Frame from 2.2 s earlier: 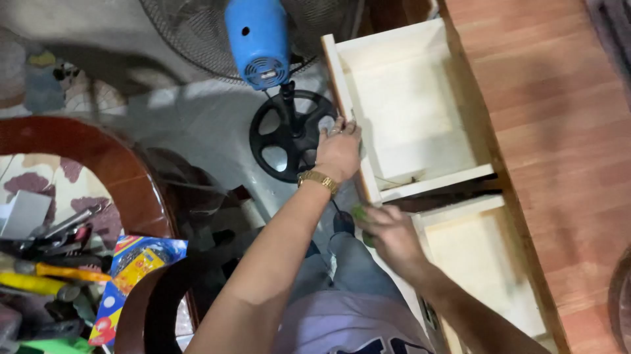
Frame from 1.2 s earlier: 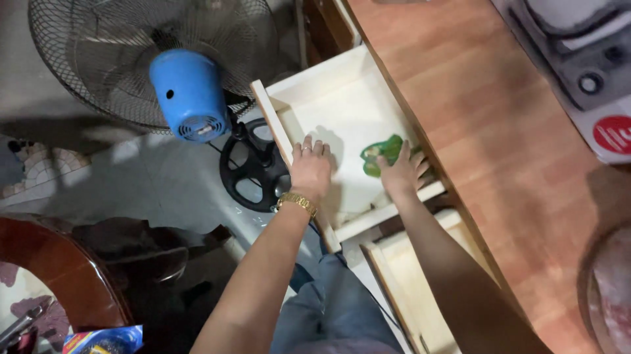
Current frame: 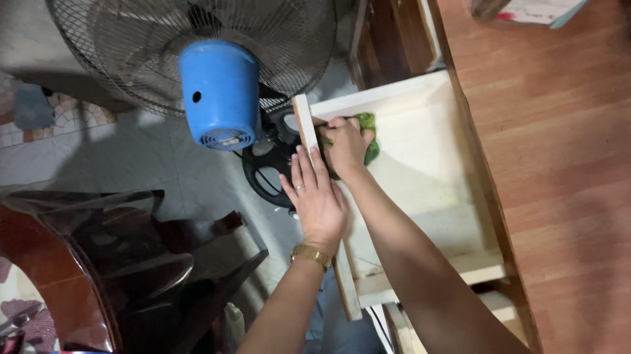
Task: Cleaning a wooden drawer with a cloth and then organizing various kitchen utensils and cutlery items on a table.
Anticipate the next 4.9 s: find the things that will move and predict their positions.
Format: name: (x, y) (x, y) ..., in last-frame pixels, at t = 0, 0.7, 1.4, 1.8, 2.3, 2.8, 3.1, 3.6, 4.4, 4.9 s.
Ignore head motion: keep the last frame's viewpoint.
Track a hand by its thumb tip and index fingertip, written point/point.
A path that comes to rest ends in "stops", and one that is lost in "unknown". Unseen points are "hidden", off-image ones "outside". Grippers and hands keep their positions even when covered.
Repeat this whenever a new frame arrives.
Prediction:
green cleaning cloth: (363, 138) (386, 136) (380, 140) (380, 141) (383, 139) (364, 171) (377, 182) (257, 207) (427, 163) (373, 188)
left hand: (332, 184)/(311, 148) (343, 187)/(322, 151) (345, 189)/(324, 154) (345, 192)/(328, 155) (347, 192)/(331, 157) (344, 198)/(327, 157) (335, 197)/(320, 168) (239, 209)/(226, 204) (334, 228)/(319, 201) (354, 251)/(338, 206)
right hand: (324, 141)/(320, 133) (340, 141)/(337, 138) (346, 147)/(336, 137) (338, 148)/(333, 135) (335, 147)/(335, 141) (355, 153)/(347, 146) (391, 154)/(388, 140) (292, 199)/(293, 186) (427, 173)/(442, 144) (369, 217)/(361, 181)

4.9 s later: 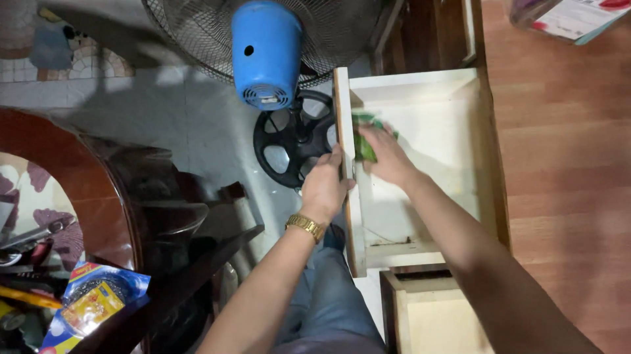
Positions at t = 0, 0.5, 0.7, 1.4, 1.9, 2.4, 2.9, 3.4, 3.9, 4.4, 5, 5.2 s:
green cleaning cloth: (371, 138) (408, 224) (438, 234) (411, 236) (383, 255) (370, 301) (318, 156) (328, 83) (264, 115) outside outside outside
left hand: (353, 186)/(340, 146) (356, 181)/(344, 145) (352, 191)/(340, 155) (353, 204)/(344, 167) (353, 208)/(343, 171) (322, 199)/(310, 166) (341, 248)/(327, 232) (361, 244)/(334, 229) (234, 93)/(262, 96) outside outside outside
right hand: (365, 166)/(359, 131) (405, 219)/(389, 203) (451, 240)/(439, 237) (403, 243)/(398, 222) (380, 274)/(369, 268) (365, 290)/(341, 279) (310, 185)/(302, 173) (333, 88)/(315, 73) (261, 106)/(251, 94) outside outside outside

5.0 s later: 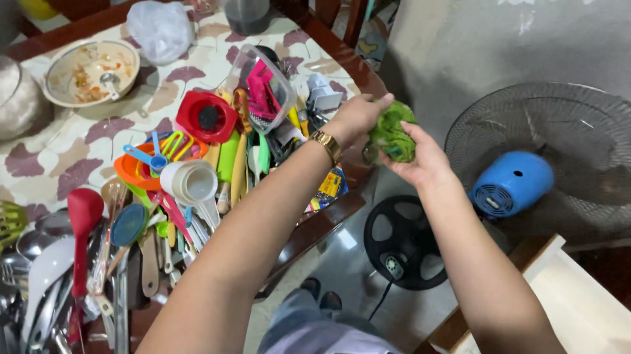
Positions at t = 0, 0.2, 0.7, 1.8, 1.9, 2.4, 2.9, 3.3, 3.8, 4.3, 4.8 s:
green cleaning cloth: (392, 134) (382, 120) (353, 109) hidden hidden hidden hidden hidden hidden hidden hidden
left hand: (392, 95)/(375, 100) (373, 88)/(363, 93) (358, 82)/(349, 89) outside outside outside outside outside outside outside outside
right hand: (406, 122)/(395, 119) (394, 110)/(381, 109) (351, 77)/(337, 85) outside outside outside outside outside outside outside outside

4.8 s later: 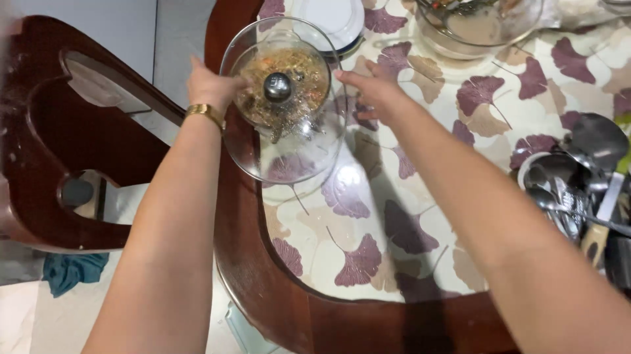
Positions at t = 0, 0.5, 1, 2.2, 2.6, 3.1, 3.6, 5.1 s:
steel spoon: (572, 211) (572, 211) (536, 185) (491, 193) (470, 197) (393, 190) (371, 190) (351, 181)
steel spoon: hidden hidden (526, 163) (522, 166) (522, 171) (408, 195) (360, 183) (351, 181)
steel spoon: hidden hidden hidden hidden hidden (511, 181) (511, 181) (481, 178)
left hand: (253, 84)/(193, 57) (529, 150)/(529, 141) (502, 198)/(497, 183) (514, 201)/(516, 203) (499, 212)/(495, 205) (411, 207)/(404, 197) (382, 206)/(379, 198) (481, 186)/(486, 189)
right hand: (336, 75)/(369, 60) (535, 164)/(526, 151) (557, 208)/(565, 193) (545, 198)/(551, 192) (545, 189)/(549, 180) (424, 208)/(424, 209) (384, 198)/(379, 195) (499, 204)/(493, 205)

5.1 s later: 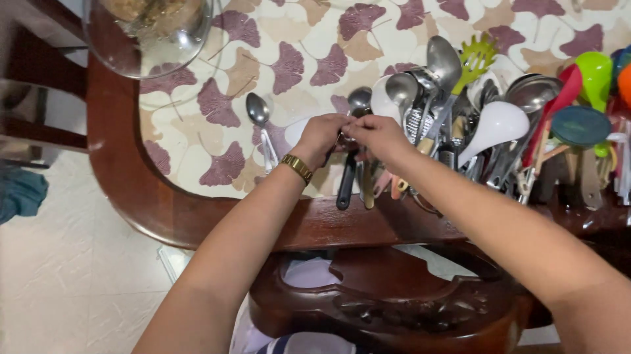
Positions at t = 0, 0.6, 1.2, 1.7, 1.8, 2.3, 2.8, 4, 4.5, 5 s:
steel spoon: (263, 128) (263, 128) (271, 140) (229, 132) stops
steel spoon: (263, 128) (263, 128) (266, 141) (218, 135) (212, 136) (215, 143) hidden hidden hidden hidden
steel spoon: (359, 113) (257, 128) (261, 138) (224, 130) (219, 130) (225, 131) stops
steel spoon with ornate handle: hidden hidden hidden hidden hidden (354, 131) (361, 108) (336, 103) (357, 121) (352, 122)
black-handled can opener: (347, 177) (347, 177) (347, 177) (347, 177) (347, 177) (347, 177) (347, 177) (386, 131) (397, 124) (382, 132)
left hand: (345, 117)/(353, 122) (238, 126)/(259, 131) (248, 152)/(231, 141) (205, 156)/(200, 146) (201, 155)/(196, 146) (328, 124)/(331, 123) (353, 99)/(349, 103) (319, 67)/(316, 62) (353, 107)/(354, 99) (347, 106)/(346, 99)
right hand: (348, 132)/(346, 133) (255, 150)/(256, 156) (267, 152)/(264, 146) (223, 153)/(214, 140) (222, 157)/(214, 140) (371, 107)/(366, 100) (381, 128)/(382, 126) (422, 104)/(417, 97) (431, 84)/(429, 74) (417, 123)/(399, 118)

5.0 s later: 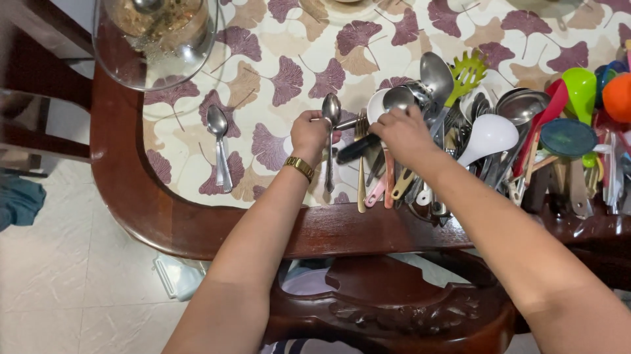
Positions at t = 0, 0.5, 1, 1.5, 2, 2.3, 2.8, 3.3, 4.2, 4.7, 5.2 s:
steel spoon with ornate handle: (330, 136) (335, 142) (294, 139) (216, 154) (189, 167) (189, 167) (203, 154) (239, 156) stops
gold fork: (361, 165) (361, 165) (354, 154) (280, 162) (288, 144) (291, 132) stops
black-handled can opener: (363, 147) (394, 136) (405, 129) (405, 129) (405, 129) (405, 129) (405, 129) (405, 129) (359, 112) (384, 107) (424, 113)
bunch of white and steel ladles: (392, 106) (392, 106) (392, 106) (392, 106) (392, 106) (392, 106) (392, 106) (392, 106) (409, 106) (434, 90) (456, 77)
left hand: (327, 121)/(326, 115) (333, 128)/(328, 120) (301, 140)/(290, 127) (226, 153)/(212, 139) (192, 167)/(179, 154) (192, 174)/(183, 166) (194, 164)/(185, 151) (398, 127)/(389, 126) (381, 129)/(367, 126) (396, 123)/(380, 121) (445, 129)/(429, 130)
right hand: (392, 138)/(376, 133) (394, 118)/(382, 113) (348, 157)/(356, 161) (263, 161)/(266, 166) (267, 154)/(268, 149) (231, 161)/(227, 147) (219, 171)/(209, 145) (451, 94)/(447, 87) (404, 145)/(416, 112) (447, 112)/(453, 102) (474, 98)/(482, 91)

